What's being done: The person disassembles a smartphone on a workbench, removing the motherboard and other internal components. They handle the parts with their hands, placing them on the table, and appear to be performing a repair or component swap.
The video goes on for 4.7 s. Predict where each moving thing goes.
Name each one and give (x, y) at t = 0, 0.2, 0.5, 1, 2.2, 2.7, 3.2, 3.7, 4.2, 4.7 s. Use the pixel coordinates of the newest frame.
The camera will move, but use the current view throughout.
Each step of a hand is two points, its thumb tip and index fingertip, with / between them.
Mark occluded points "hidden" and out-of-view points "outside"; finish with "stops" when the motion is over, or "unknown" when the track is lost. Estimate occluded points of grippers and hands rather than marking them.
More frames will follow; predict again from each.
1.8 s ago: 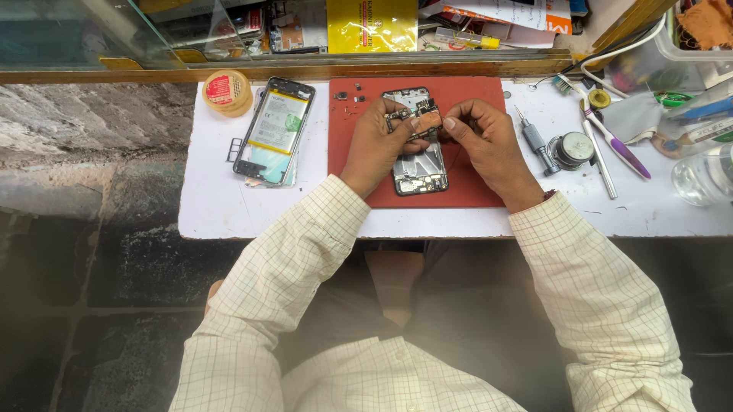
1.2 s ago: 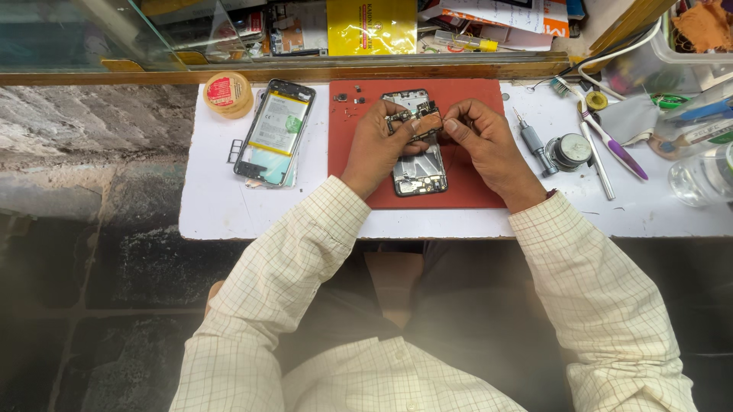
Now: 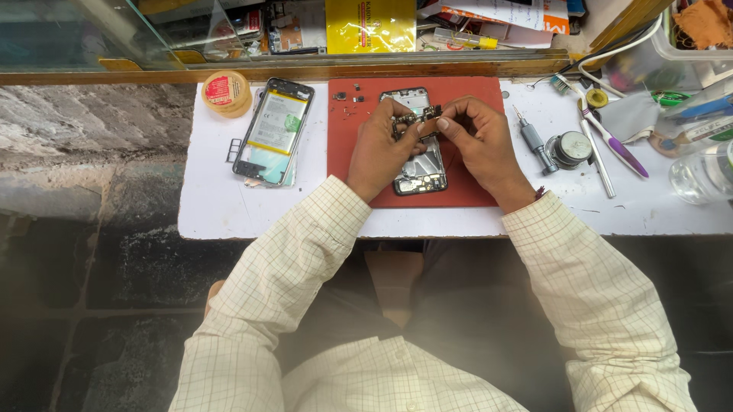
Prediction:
motherboard with copper shield: (417, 124) (416, 123) (416, 123) (410, 120) (408, 116) (406, 114) (424, 118) (418, 116) (420, 116) (414, 114)
left hand: (419, 125)/(410, 119) (419, 125)/(410, 120) (418, 122)/(410, 116) (404, 108)/(404, 107) (408, 109)/(399, 105) (405, 108)/(395, 104) (424, 108)/(419, 101) (420, 107)/(414, 101) (420, 108)/(411, 103) (416, 108)/(402, 102)
right hand: (440, 122)/(442, 121) (442, 122)/(441, 121) (441, 124)/(441, 122) (440, 129)/(437, 129) (497, 166)/(501, 158) (688, 192)/(709, 184) outside outside unknown

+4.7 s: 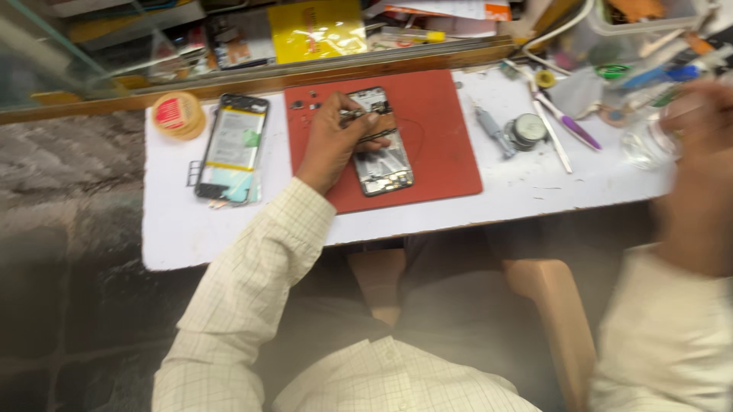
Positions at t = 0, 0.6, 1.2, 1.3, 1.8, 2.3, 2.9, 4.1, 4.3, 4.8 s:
thin metal pin tool: hidden (398, 129) (393, 116) (393, 116) (391, 116) (391, 117) (391, 113) (390, 111) (393, 112) (400, 114)
left hand: (372, 116)/(358, 111) (370, 118)/(373, 106) (375, 120)/(384, 112) (375, 120)/(386, 113) (376, 121)/(389, 116) (377, 120)/(388, 115) (376, 119)/(389, 114) (377, 120)/(387, 113) (373, 117)/(380, 107) (377, 121)/(384, 112)
right hand: (649, 123)/(658, 103) (408, 138)/(406, 127) (397, 119)/(399, 118) (394, 118)/(396, 118) (392, 118)/(397, 119) (386, 119)/(394, 123) (392, 118)/(395, 117) (392, 118)/(395, 117) (399, 114)/(399, 111) (406, 112)/(405, 112)

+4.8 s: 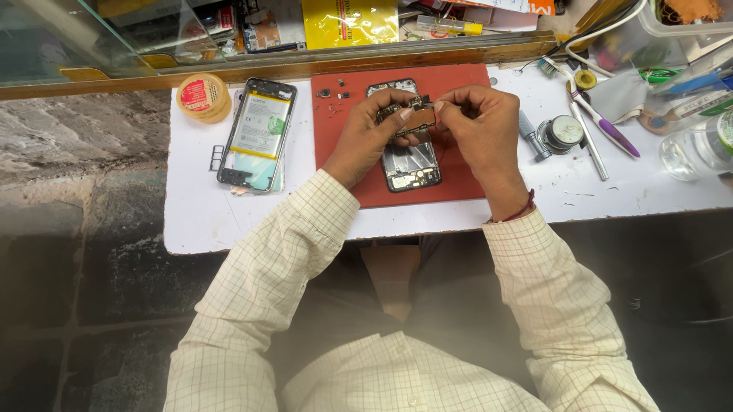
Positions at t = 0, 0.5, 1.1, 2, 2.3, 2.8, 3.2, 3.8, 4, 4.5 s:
right hand: (440, 102)/(438, 103) (438, 103)/(437, 103) (440, 106)/(437, 105) (440, 105)/(438, 106) (444, 110)/(442, 114) (445, 114)/(444, 117) (452, 106)/(449, 110) (438, 120)/(436, 115) (437, 124)/(436, 120) (433, 130)/(430, 123)

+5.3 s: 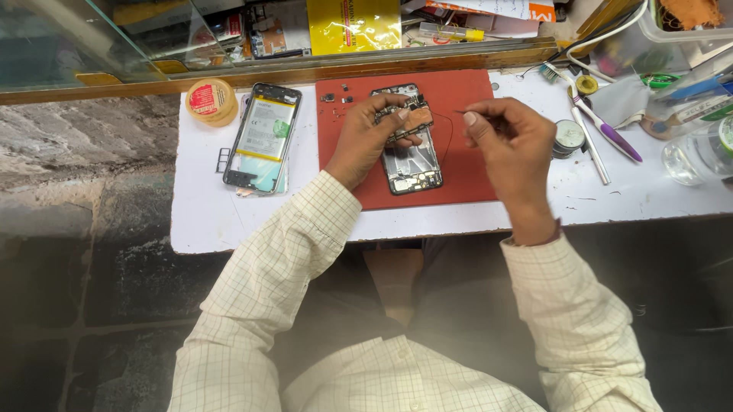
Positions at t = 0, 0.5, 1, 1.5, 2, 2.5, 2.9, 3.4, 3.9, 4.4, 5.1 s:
motherboard with copper shield: (405, 118) (407, 121) (408, 120) (412, 118) (410, 119) (406, 119) (401, 117) (398, 123) (402, 138) stops
thin metal pin tool: (460, 112) (426, 113) (426, 109) (428, 107) (430, 107) (432, 107) (431, 109) (430, 113) (429, 116) (429, 114) (426, 125)
left hand: (404, 112)/(410, 102) (406, 112)/(413, 94) (411, 115)/(422, 101) (412, 117)/(426, 103) (415, 118)/(428, 108) (408, 114)/(413, 92) (406, 116)/(410, 96) (402, 114)/(404, 101) (405, 139)/(406, 122) (413, 138)/(412, 125) (408, 132)/(404, 127)
right hand: (465, 120)/(465, 112) (433, 119)/(434, 109) (434, 115)/(434, 113) (433, 114)/(433, 112) (429, 115)/(432, 113) (439, 117)/(441, 111) (424, 121)/(425, 117) (414, 135)/(414, 129) (433, 123)/(436, 118) (437, 123)/(442, 116) (435, 130)/(438, 127)

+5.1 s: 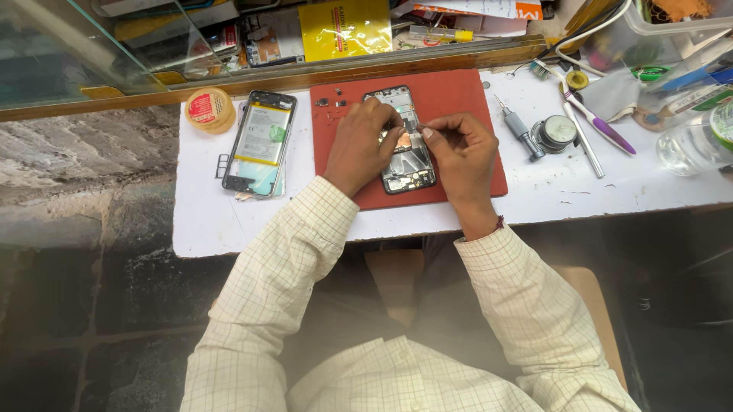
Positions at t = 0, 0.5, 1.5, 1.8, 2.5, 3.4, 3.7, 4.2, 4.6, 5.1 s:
thin metal pin tool: (417, 126) (414, 132) hidden hidden hidden (422, 136) (428, 128) (432, 131) hidden hidden
left hand: (401, 133)/(396, 128) (400, 129)/(393, 124) (397, 128)/(391, 127) (396, 128)/(390, 127) (395, 123)/(387, 123) (383, 107)/(380, 107) (386, 113)/(384, 111) (396, 134)/(393, 112) (395, 129)/(392, 120) (397, 126)/(395, 120)
right hand: (426, 130)/(429, 127) (422, 133)/(425, 130) (407, 159)/(406, 157) (408, 159)/(407, 157) (410, 161)/(409, 159) (430, 142)/(432, 137) (437, 135)/(438, 130) (442, 133)/(445, 128) (437, 141)/(439, 136) (421, 133)/(422, 127)

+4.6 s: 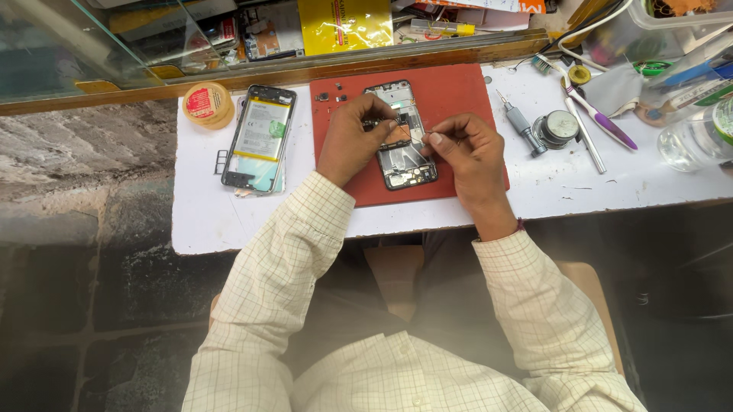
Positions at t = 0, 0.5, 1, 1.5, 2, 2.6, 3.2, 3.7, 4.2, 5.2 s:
small black camera module: (403, 118) (406, 117) (403, 116) (404, 117) (405, 117) (404, 119) (364, 168) stops
left hand: (393, 124)/(391, 115) (395, 122)/(394, 116) (392, 120)/(392, 115) (391, 120)/(393, 114) (391, 121)/(394, 115) (390, 122)/(395, 116) (389, 116)/(391, 111) (387, 114)/(388, 108) (387, 113)/(388, 105) (369, 109)/(381, 71)
right hand: (435, 137)/(437, 131) (420, 128)/(421, 123) (421, 117)/(418, 110) (414, 113)/(423, 96) (414, 116)/(421, 96) (416, 118)/(432, 104) (418, 117)/(421, 98) (425, 111)/(424, 97) (427, 110)/(426, 96) (453, 98)/(454, 94)

